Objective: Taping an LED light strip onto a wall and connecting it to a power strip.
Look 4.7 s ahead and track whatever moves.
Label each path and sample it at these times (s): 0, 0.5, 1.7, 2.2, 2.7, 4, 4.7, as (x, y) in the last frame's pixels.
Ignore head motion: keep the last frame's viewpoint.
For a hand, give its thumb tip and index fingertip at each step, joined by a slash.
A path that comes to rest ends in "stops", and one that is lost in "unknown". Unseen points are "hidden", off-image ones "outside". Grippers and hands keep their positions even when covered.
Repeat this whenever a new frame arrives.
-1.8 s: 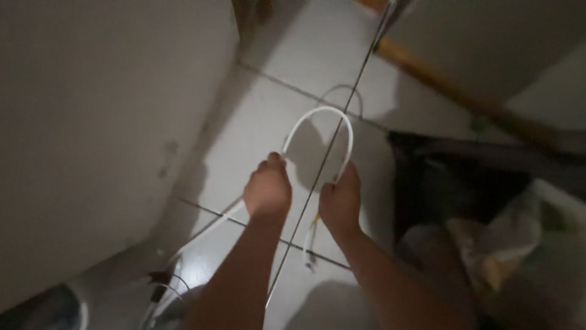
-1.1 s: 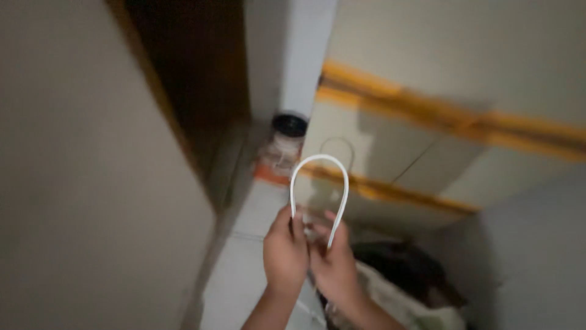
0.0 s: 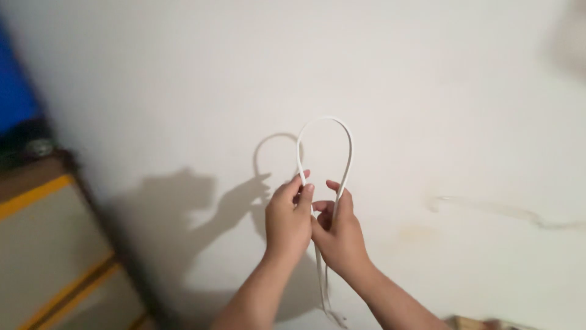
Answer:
white LED light strip with yellow-taped wire: (325, 117) (470, 138) outside outside outside (550, 89) (550, 85)
left hand: (309, 187)/(308, 173) (421, 212)/(425, 200) (549, 223)/(555, 242) (541, 136)/(564, 109) (496, 79)/(512, 52) (465, 93)/(484, 83) (473, 87)/(486, 80)
right hand: (307, 219)/(329, 184) (412, 244)/(452, 220) outside outside outside (562, 214)/outside (528, 275)/(542, 267)

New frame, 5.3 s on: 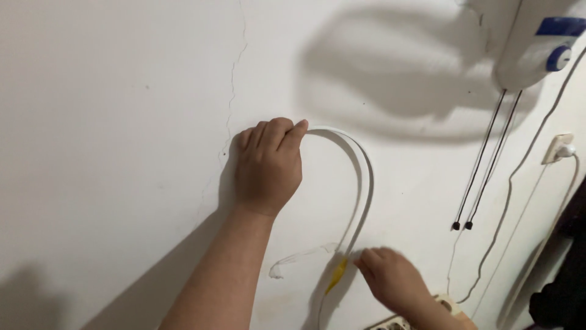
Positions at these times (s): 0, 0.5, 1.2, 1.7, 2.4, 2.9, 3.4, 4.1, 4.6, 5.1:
white LED light strip with yellow-taped wire: (334, 130) (335, 133) (339, 131) (390, 160) outside outside outside outside outside outside
strip of clear tape: (309, 252) (414, 282) (402, 258) (399, 237) hidden hidden hidden hidden hidden hidden
left hand: (295, 135)/(303, 126) (296, 135)/(304, 128) (301, 131)/(307, 124) (353, 157)/(356, 149) outside outside outside outside outside outside
right hand: (359, 260)/(365, 261) (424, 279)/(432, 285) (400, 233)/(401, 236) (400, 240)/(396, 229) outside outside outside outside outside outside

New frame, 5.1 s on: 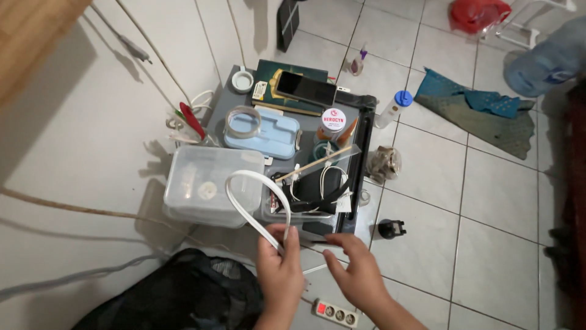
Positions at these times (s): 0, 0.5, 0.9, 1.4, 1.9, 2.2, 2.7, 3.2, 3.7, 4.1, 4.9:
white LED light strip with yellow-taped wire: (249, 173) (229, 190) (241, 193) (274, 190) (298, 218) (274, 220) (277, 219) (270, 224) (272, 229) (290, 206) (273, 182)
bunch of black power bank, cables, ruler and watch: (319, 187) (319, 187) (319, 187) (319, 187) (319, 187) (319, 187) (303, 185) (294, 173) (287, 158) (277, 140) (269, 146)
left hand: (294, 232)/(290, 231) (278, 235)/(280, 236) (284, 238)/(284, 239) (304, 235)/(302, 235) (312, 259)/(307, 260) (298, 261)/(294, 263) (298, 262)/(293, 263) (294, 268)/(288, 269) (296, 271)/(291, 274) (304, 254)/(301, 260) (293, 236)/(290, 242)
right hand: (325, 256)/(329, 239) (333, 222)/(335, 207) (337, 201)/(340, 186) (346, 210)/(350, 194) (348, 235)/(355, 215) (327, 220)/(325, 188) (323, 218)/(300, 178) (312, 187)/(301, 162) (304, 166)/(294, 145) (290, 147)/(286, 127) (277, 155)/(276, 123)

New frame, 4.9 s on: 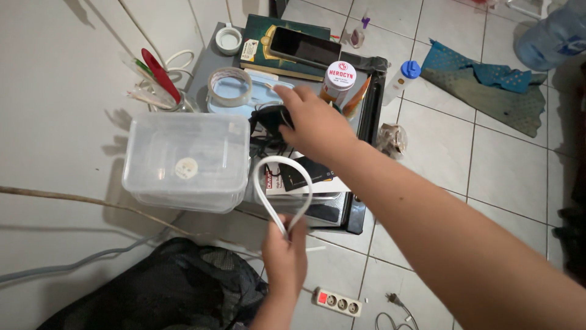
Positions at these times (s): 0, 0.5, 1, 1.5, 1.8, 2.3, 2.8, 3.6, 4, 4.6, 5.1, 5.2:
white LED light strip with yellow-taped wire: (277, 159) (270, 158) (286, 168) (251, 217) (268, 241) (248, 214) (194, 220) (210, 201) (233, 202) (249, 209) (213, 216) (204, 221)
bunch of black power bank, cables, ruler and watch: (272, 119) (289, 118) stops
black phone battery with white card package: (305, 173) (305, 173) (305, 173) (305, 173) (305, 173) (314, 169) (314, 168) (315, 166) (315, 153) (315, 154) (317, 156) (316, 159)
left hand: (302, 219)/(298, 225) (290, 218)/(285, 221) (291, 226)/(283, 228) (267, 255)/(257, 262) (272, 264)/(257, 271) (260, 246)/(245, 254) (221, 242)/(214, 245) (233, 227)/(227, 226) (247, 231)/(237, 231) (256, 238)/(244, 237) (237, 244)/(231, 243) (235, 245)/(226, 242)
right hand: (283, 128)/(280, 90) (331, 159)/(319, 121) (356, 202)/(359, 168) (325, 222)/(327, 185) (331, 207)/(335, 168) (347, 182)/(367, 157) (348, 169)/(365, 158) (342, 162)/(343, 158) (344, 141)/(346, 140) (343, 143)/(345, 140) (348, 144)/(348, 147) (351, 145)/(350, 152)

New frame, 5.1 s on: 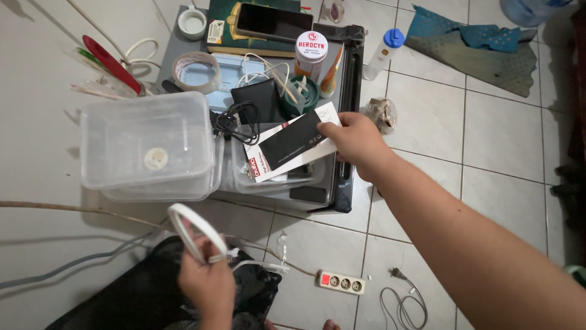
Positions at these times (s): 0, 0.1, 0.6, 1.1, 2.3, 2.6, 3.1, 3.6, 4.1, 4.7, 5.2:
white LED light strip with yellow-taped wire: (190, 215) (181, 221) (207, 219) (276, 229) (390, 141) (363, 132) (247, 147) (195, 139) (179, 131) hidden hidden
roll of clear tape: (195, 72) (195, 72) (195, 72) (195, 72) (195, 72) (195, 72) (195, 72) (189, 59) (179, 9) hidden hidden
left hand: (218, 240)/(213, 240) (216, 241)/(207, 239) (232, 244)/(222, 237) (294, 259)/(291, 257) (404, 185)/(398, 190) (375, 196)/(368, 191) (281, 196)/(295, 208) (233, 191)/(255, 201) (228, 191)/(250, 212) outside unknown
right hand: (320, 126)/(321, 128) (323, 127)/(325, 134) (363, 161)/(366, 152) (313, 295)/(312, 254) (387, 222)/(380, 202) (364, 224)/(358, 206) (279, 116)/(273, 99) (232, 86)/(217, 86) (210, 51)/(201, 47) unknown

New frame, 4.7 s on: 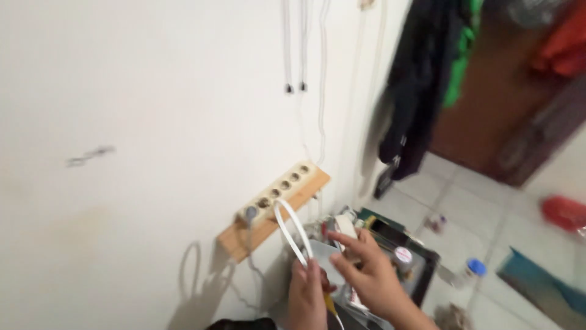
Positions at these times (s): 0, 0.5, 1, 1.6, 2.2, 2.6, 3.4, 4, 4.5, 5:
white LED light strip with yellow-taped wire: (283, 204) (194, 116) outside outside outside outside outside outside outside outside
roll of clear tape: (345, 228) (259, 220) (226, 88) (250, 50) outside (282, 84) (257, 149) (271, 154) (280, 157) (270, 134)
left hand: (312, 266)/(318, 263) (194, 226)/(217, 231) outside outside outside outside outside outside outside outside
right hand: (335, 260)/(331, 237) (231, 242)/(232, 235) (198, 91)/(209, 124) (218, 56)/(238, 64) (218, 10)/outside (240, 102)/(258, 77) (220, 180)/(229, 169) unknown

